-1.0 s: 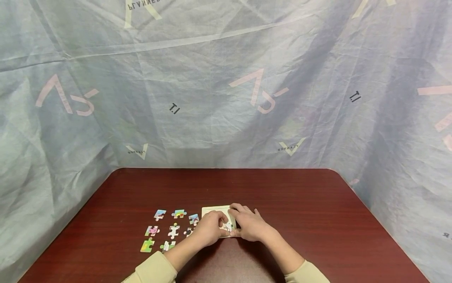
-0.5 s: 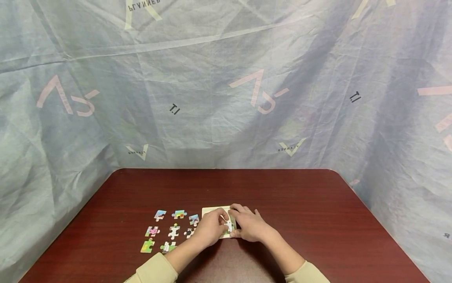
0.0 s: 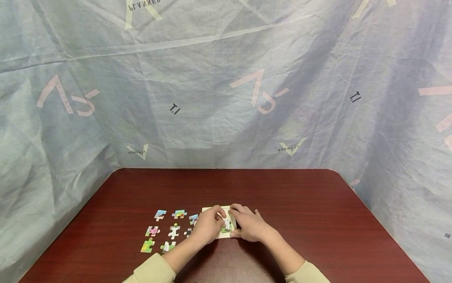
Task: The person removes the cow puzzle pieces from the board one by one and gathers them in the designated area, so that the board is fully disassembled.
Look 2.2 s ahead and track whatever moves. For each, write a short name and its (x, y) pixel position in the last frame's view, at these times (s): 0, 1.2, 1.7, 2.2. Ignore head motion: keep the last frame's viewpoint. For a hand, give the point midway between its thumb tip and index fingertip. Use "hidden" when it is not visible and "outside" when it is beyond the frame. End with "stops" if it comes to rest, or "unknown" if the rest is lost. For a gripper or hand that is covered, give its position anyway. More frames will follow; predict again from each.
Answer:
green and white cow puzzle piece: (226, 226) (195, 235) (189, 245) (188, 246)
left hand: (225, 221) (195, 230) (189, 239) (189, 240)

